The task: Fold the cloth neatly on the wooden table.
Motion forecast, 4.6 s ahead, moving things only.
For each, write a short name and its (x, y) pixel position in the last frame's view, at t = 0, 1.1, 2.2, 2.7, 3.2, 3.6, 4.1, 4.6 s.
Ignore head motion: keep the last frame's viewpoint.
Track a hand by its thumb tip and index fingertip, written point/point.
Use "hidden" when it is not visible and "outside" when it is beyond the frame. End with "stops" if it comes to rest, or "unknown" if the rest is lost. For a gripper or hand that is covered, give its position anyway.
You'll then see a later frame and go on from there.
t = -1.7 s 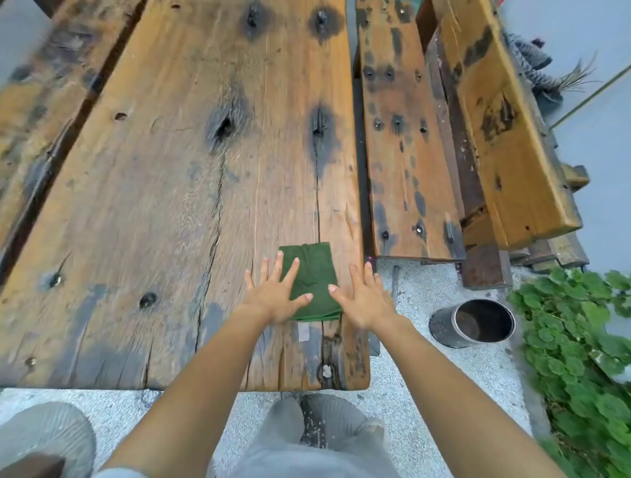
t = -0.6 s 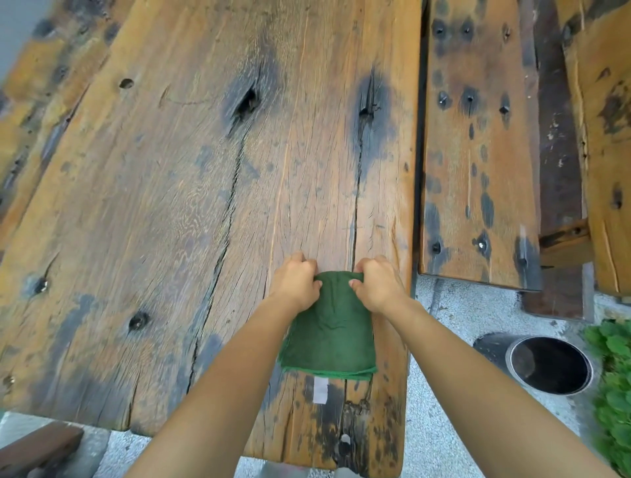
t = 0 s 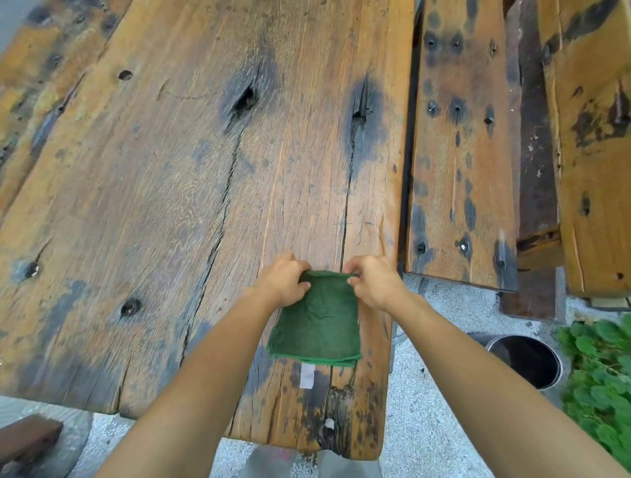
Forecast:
green cloth: (318, 317) (320, 339) (303, 334) (296, 351) (290, 330) (289, 334) (292, 331) (352, 347)
left hand: (307, 282)/(307, 267) (285, 350)/(295, 343) (344, 335)/(356, 323) (311, 318)/(323, 320) (281, 326)/(280, 321) (281, 338)/(269, 317) (280, 343)/(278, 328) (358, 333)/(353, 323)
right hand: (351, 279)/(346, 276) (352, 364)/(346, 357) (350, 356)/(358, 348) (308, 351)/(314, 344) (271, 354)/(273, 342) (302, 334)/(313, 321) (294, 330)/(296, 323) (358, 345)/(352, 324)

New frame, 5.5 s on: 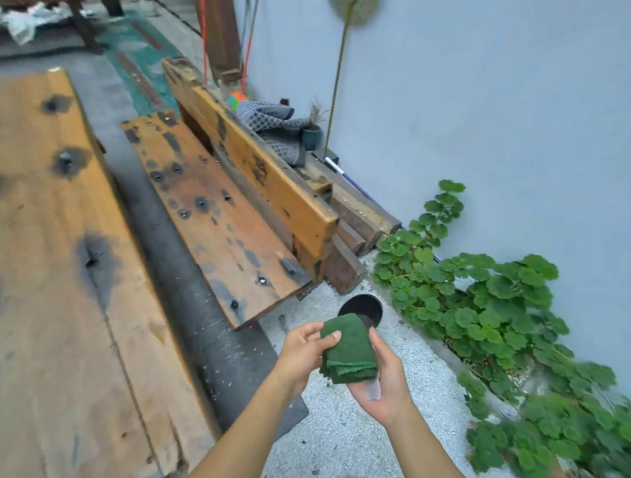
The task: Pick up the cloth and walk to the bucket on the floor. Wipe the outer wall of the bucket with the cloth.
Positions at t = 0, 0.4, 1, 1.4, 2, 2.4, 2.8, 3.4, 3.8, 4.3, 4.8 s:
green cloth: (349, 348) (410, 335) (414, 323) (411, 341) (401, 335) (402, 329) (399, 327) (353, 297) (337, 294) (345, 297) (356, 314)
black bucket with silver rim: (362, 310) (362, 310) (362, 310) (362, 310) (362, 310) (357, 325) (355, 323) (339, 317) (333, 315) stops
left hand: (338, 336)/(338, 328) (403, 323)/(401, 317) (375, 319)/(373, 321) (368, 339)/(366, 340) (380, 324)/(373, 327) (383, 323)/(373, 325) (375, 321)/(369, 324) (343, 297)/(340, 303) (331, 292)/(324, 297) (340, 290)/(338, 296) (341, 287)/(335, 290)
right hand: (364, 330)/(339, 329) (427, 324)/(402, 319) (431, 318)/(412, 312) (425, 338)/(410, 332) (411, 333)/(402, 326) (413, 329)/(405, 322) (410, 326)/(402, 319) (352, 300)/(356, 288) (337, 301)/(338, 290) (347, 303)/(347, 292) (359, 321)/(358, 309)

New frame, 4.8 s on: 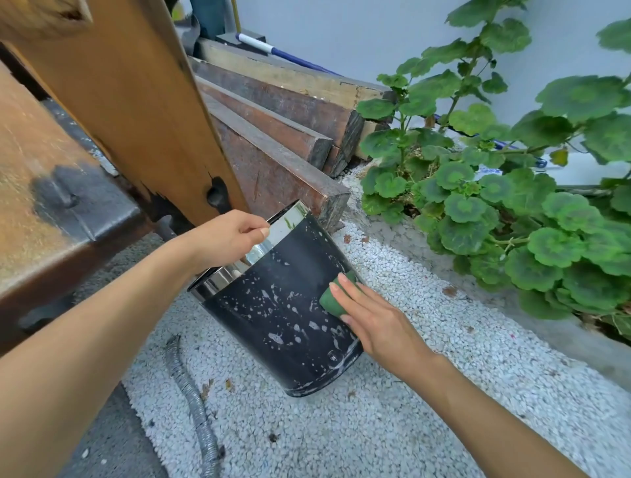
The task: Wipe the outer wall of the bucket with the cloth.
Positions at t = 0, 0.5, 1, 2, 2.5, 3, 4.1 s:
green cloth: (334, 299) (372, 332) (281, 258) (299, 293) (357, 350) (291, 285) (353, 364)
black bucket with silver rim: (285, 302) (291, 303) (285, 315) (278, 304) (287, 304) (285, 318) (283, 307)
left hand: (268, 228)/(259, 244) (276, 231)/(266, 252) (278, 227)/(289, 246) (243, 235)/(257, 237) (229, 257)/(268, 243) (261, 259)/(277, 244) (225, 256)/(200, 286)
right hand: (346, 318)/(335, 283) (381, 349)/(370, 314) (293, 266)/(286, 227) (310, 314)/(300, 278) (363, 365)/(352, 328) (301, 297)/(295, 260) (375, 402)/(353, 359)

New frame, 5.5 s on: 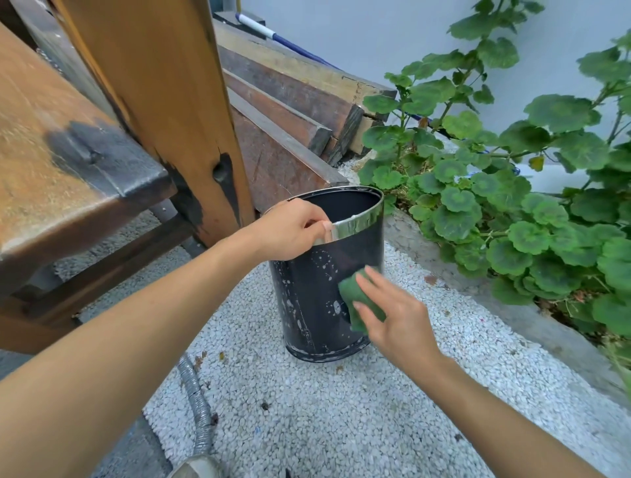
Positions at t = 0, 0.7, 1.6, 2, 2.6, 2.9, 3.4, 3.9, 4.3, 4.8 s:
green cloth: (355, 295) (438, 300) (399, 288) (411, 389) (407, 264) (393, 269) (398, 263) (391, 263) (405, 343) (442, 338)
black bucket with silver rim: (325, 276) (364, 306) (370, 310) (366, 309) (377, 321) (377, 325) (378, 319) (374, 310) (377, 300) (388, 317)
left hand: (326, 222)/(327, 235) (377, 217)/(353, 234) (403, 189)/(377, 217) (375, 225)/(371, 228) (413, 179)/(400, 235) (412, 166)/(394, 210) (357, 237)/(351, 255) (367, 225)/(342, 240) (369, 218)/(345, 231) (402, 230)/(389, 252)
right hand: (358, 309)/(360, 277) (439, 301)/(451, 265) (401, 290)/(404, 263) (410, 398)/(411, 365) (408, 261)/(411, 235) (386, 267)/(399, 241) (391, 260)/(402, 234) (389, 273)/(404, 239) (398, 358)/(415, 316) (439, 345)/(451, 299)

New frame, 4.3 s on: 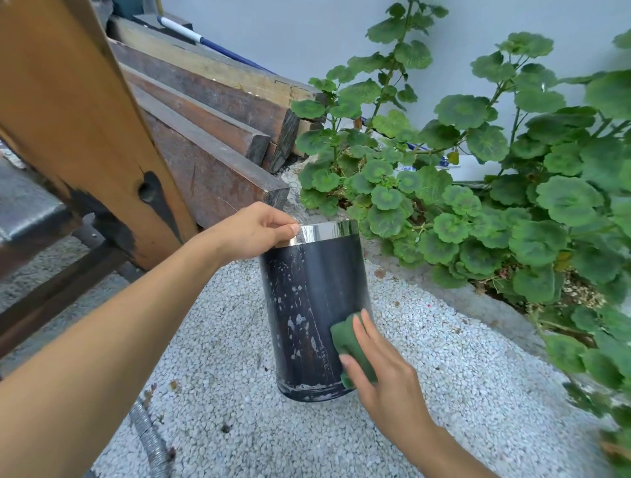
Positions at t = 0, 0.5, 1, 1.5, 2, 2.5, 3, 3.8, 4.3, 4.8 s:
green cloth: (348, 345) (375, 338) (372, 265) (392, 345) (407, 394) (379, 259) (380, 365) (379, 327) (391, 324) (379, 293)
black bucket with silver rim: (315, 309) (326, 325) (350, 337) (348, 323) (353, 323) (357, 332) (352, 320) (353, 335) (352, 346) (308, 340)
left hand: (300, 228)/(277, 244) (331, 237)/(321, 260) (347, 249)/(375, 257) (354, 234)/(373, 240) (367, 235)/(383, 238) (388, 207)/(392, 254) (390, 212)/(388, 232) (398, 212)/(396, 234) (355, 252)/(322, 280) (330, 251)/(298, 266)
right hand: (343, 361)/(355, 317) (373, 346)/(380, 300) (375, 267)/(380, 235) (390, 354)/(395, 320) (406, 402)/(405, 366) (376, 262)/(381, 229) (380, 385)/(379, 347) (373, 324)/(361, 295) (373, 313)/(369, 307) (364, 283)/(356, 277)

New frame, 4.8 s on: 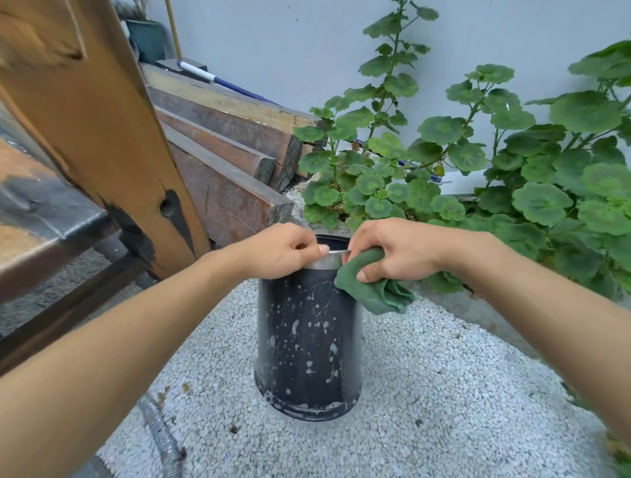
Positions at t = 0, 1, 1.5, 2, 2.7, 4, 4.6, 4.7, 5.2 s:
green cloth: (371, 284) (344, 295) (371, 383) (313, 234) (334, 379) (338, 403) (379, 265) (374, 278) (362, 391)
black bucket with silver rim: (310, 327) (306, 306) (305, 305) (304, 307) (300, 303) (322, 315) (322, 318) (321, 317) (327, 312)
left hand: (328, 249)/(300, 262) (311, 228)/(301, 243) (312, 224)/(298, 240) (299, 197)/(309, 232) (308, 217)/(311, 237) (349, 230)/(333, 265) (347, 239)/(342, 256) (347, 237)/(344, 251) (347, 232)/(347, 235)
right hand: (358, 275)/(351, 271) (341, 304)/(337, 278) (368, 388)/(360, 357) (312, 236)/(311, 218) (327, 388)/(332, 357) (328, 410)/(340, 382) (382, 262)/(389, 242) (375, 278)/(380, 257) (355, 393)/(361, 365)

